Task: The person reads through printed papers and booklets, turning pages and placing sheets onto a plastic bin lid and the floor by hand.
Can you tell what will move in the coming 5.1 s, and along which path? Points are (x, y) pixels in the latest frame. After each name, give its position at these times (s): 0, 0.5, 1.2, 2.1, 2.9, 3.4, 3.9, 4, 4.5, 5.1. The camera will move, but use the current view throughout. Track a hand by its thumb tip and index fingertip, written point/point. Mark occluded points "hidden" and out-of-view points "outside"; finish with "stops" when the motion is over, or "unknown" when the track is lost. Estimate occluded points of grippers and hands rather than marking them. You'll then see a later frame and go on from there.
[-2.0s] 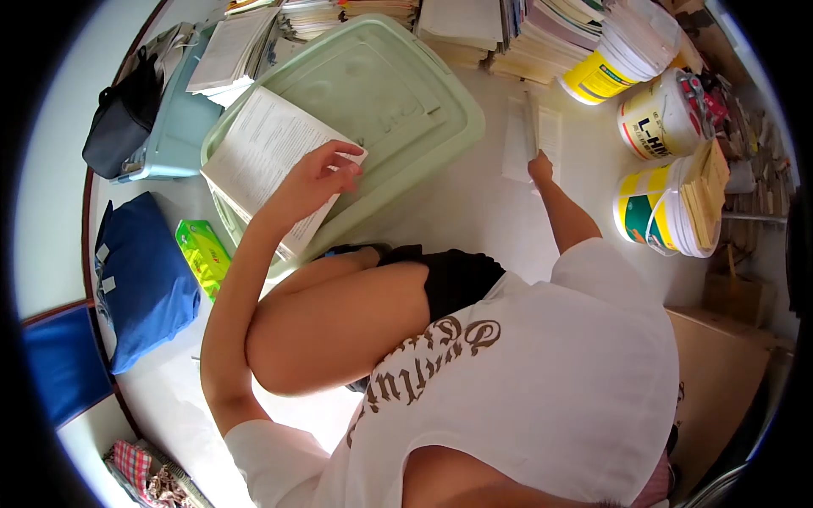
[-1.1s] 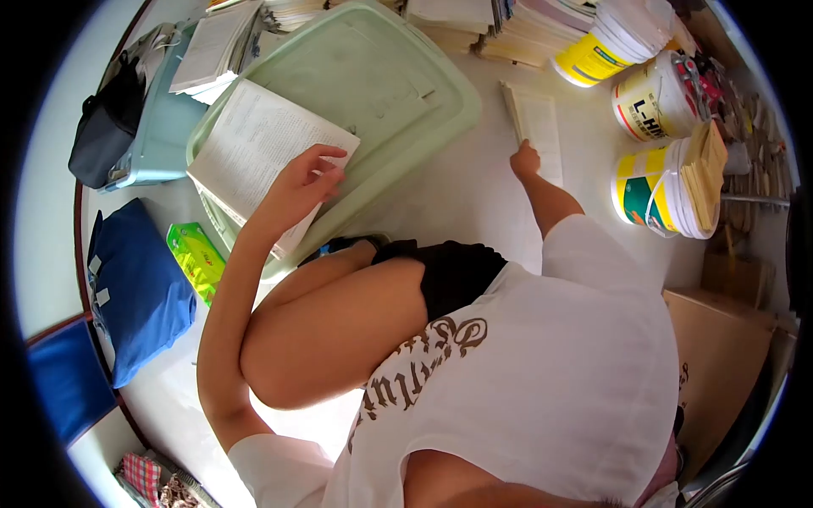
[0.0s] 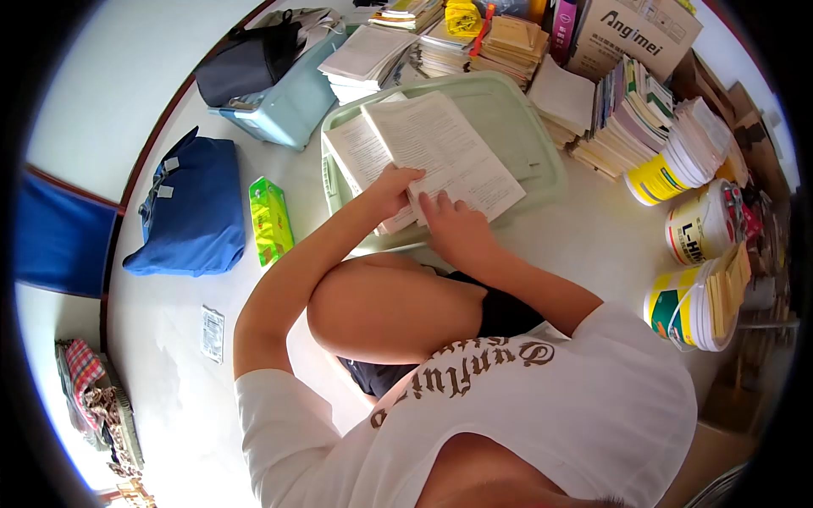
bundle of printed papers: (438, 152) (450, 85) (395, 113) (406, 105) (268, 219) (327, 242) (294, 254) (301, 248) (309, 245) (309, 245)
green tissue pack: (271, 221) (271, 221) (271, 221) (271, 221) (271, 221) (271, 221) (250, 238) stops
left hand: (422, 171)/(424, 160) (415, 124)/(415, 116) (346, 107)/(321, 99) (379, 158)/(379, 157) (269, 267)/(271, 263) (309, 264)/(308, 264) (296, 279)/(301, 281) (299, 272)/(306, 274) (298, 271)/(290, 272) (301, 196)/(303, 186)
right hand: (443, 225)/(433, 194) (489, 102)/(487, 82) (428, 116)/(431, 99) (424, 143)/(426, 131) (281, 249)/(283, 237) (337, 255)/(336, 249) (307, 250)/(308, 247) (317, 244)/(319, 242) (340, 249)/(336, 230) (327, 241)/(312, 225)

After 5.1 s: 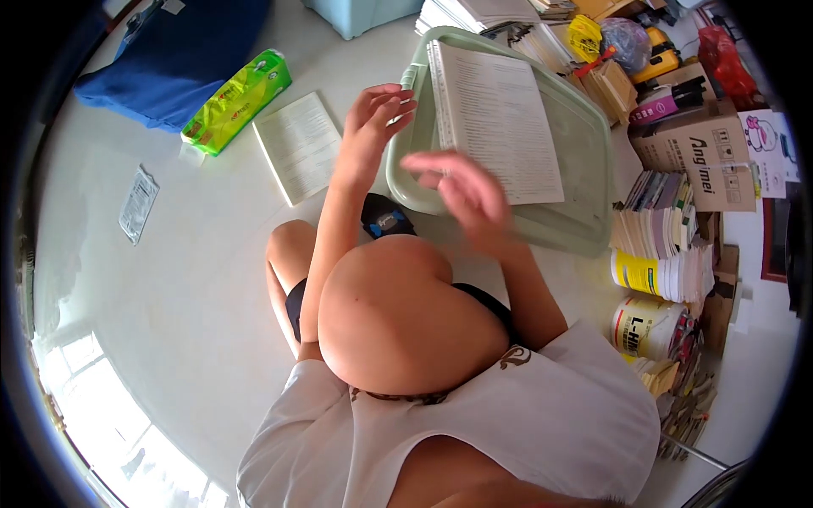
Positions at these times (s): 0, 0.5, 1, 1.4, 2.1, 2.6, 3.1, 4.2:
printed paper sheet: (499, 124) (499, 124) (499, 124) (505, 128) (513, 127) (600, 143) (686, 163) (601, 152)
left hand: (394, 100)/(399, 89) (460, 122)/(452, 92) (461, 120)/(440, 84) (466, 118)/(446, 83) (476, 128)/(449, 78) (466, 118)/(446, 83) stops
right hand: (435, 195)/(416, 156) (472, 213)/(469, 170) (477, 146)/(483, 118) (479, 132)/(489, 105) (483, 122)/(491, 116) (641, 168)/(633, 165) (675, 144)/(679, 154) (471, 132)/(489, 103)

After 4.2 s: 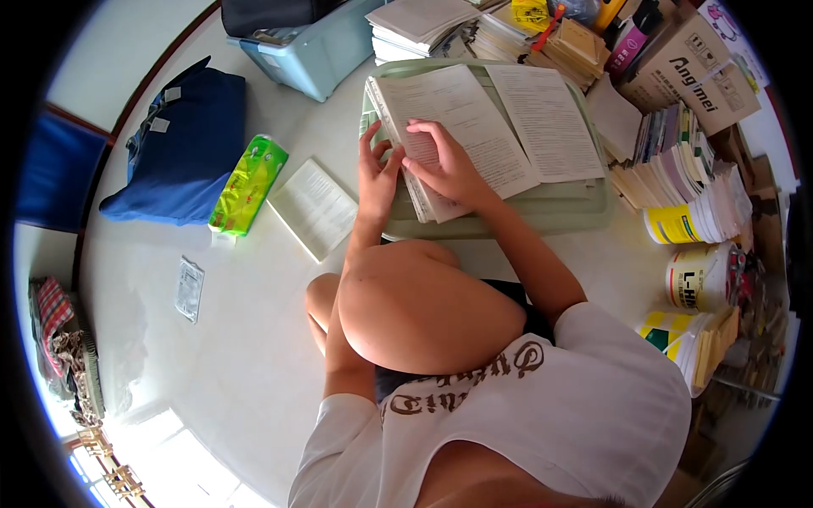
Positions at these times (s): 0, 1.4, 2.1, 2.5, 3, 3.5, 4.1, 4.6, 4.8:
printed paper sheet: (457, 133) (453, 132) (546, 72) (590, 52) (554, 123) (544, 123) stops
printed paper sheet: hidden hidden (455, 140) (455, 140) (455, 140) (455, 140) (455, 134) (449, 135) (493, 103)
right hand: (409, 162)/(415, 130) (425, 148)/(427, 121) (601, 76)/(592, 68) (591, 100)/(589, 71) (524, 118)/(524, 109) (411, 158)/(412, 126) (420, 159)/(414, 126) (430, 137)/(442, 141) (512, 101)/(514, 115)

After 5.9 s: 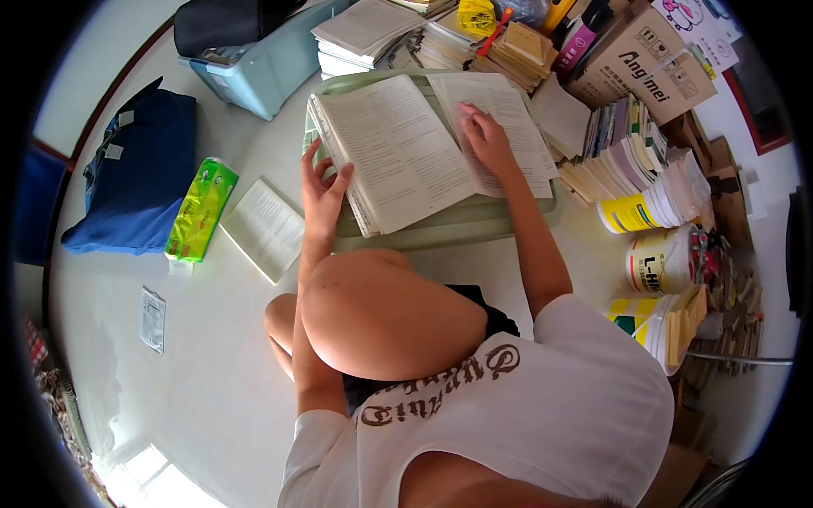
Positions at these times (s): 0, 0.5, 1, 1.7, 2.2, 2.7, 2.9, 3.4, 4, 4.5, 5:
printed paper sheet: (398, 154) (398, 154) (395, 146) (576, 93) (505, 122) (494, 127) stops
printed paper sheet: hidden hidden hidden (392, 152) (392, 152) (392, 152) (392, 152) (392, 152) (377, 150) (370, 150) (560, 75)
left hand: (350, 166)/(321, 141) (353, 166)/(321, 141) (354, 168)/(321, 140) (351, 168)/(322, 142) (351, 167)/(323, 140) (348, 167)/(323, 140) (343, 168)/(321, 141) (328, 168)/(304, 142) stops
right hand: (465, 121)/(466, 126) (381, 159)/(387, 145) (365, 166)/(370, 159) (604, 90)/(601, 84) (473, 126)/(485, 126) (460, 130)/(469, 132) (440, 132)/(446, 123) (341, 187)/(347, 148) (342, 178)/(351, 151) (363, 155)/(365, 154) (586, 84)/(590, 93)

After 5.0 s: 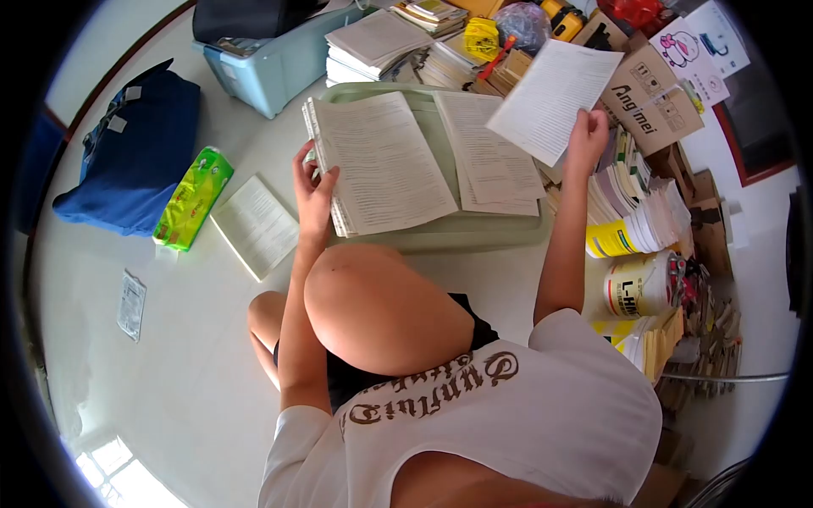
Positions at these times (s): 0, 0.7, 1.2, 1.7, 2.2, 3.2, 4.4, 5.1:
printed paper sheet: (555, 102) (490, 147) (481, 146) (481, 146) (481, 146) (500, 151) (469, 143) (440, 153)
left hand: (336, 169)/(315, 144) (332, 165)/(315, 142) (329, 166)/(313, 141) (333, 167)/(313, 142) (330, 166)/(315, 145) (330, 175)/(309, 157) (350, 161)/(343, 147) (402, 137)/(407, 134)
right hand: (578, 112)/(581, 120) (465, 156)/(472, 155) (387, 168)/(394, 145) (338, 192)/(351, 151) (452, 169)/(469, 131) (467, 171)/(474, 143) (468, 161)/(477, 146) (414, 186)/(420, 162)

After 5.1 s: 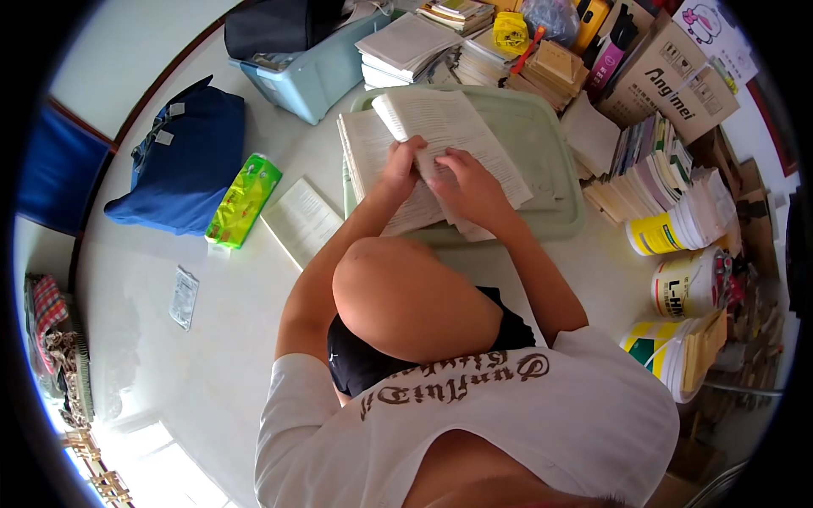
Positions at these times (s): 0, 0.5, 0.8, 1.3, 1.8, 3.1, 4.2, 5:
printed paper sheet: (453, 150) (455, 125) (454, 104) (437, 106) (425, 111) (432, 100) (516, 136) (499, 146)
left hand: (425, 136)/(432, 133) (427, 104)/(427, 85) (405, 81)/(384, 76) (395, 139)/(385, 123) (397, 138)/(387, 127) (401, 131)/(400, 124) (376, 157)/(369, 138) (343, 151)/(326, 145)
right hand: (437, 183)/(443, 159) (507, 114)/(488, 107) (479, 116)/(475, 98) (467, 118)/(474, 105) (464, 124)/(470, 108) (466, 119)/(469, 109) (552, 127)/(552, 129) (400, 159)/(400, 136)

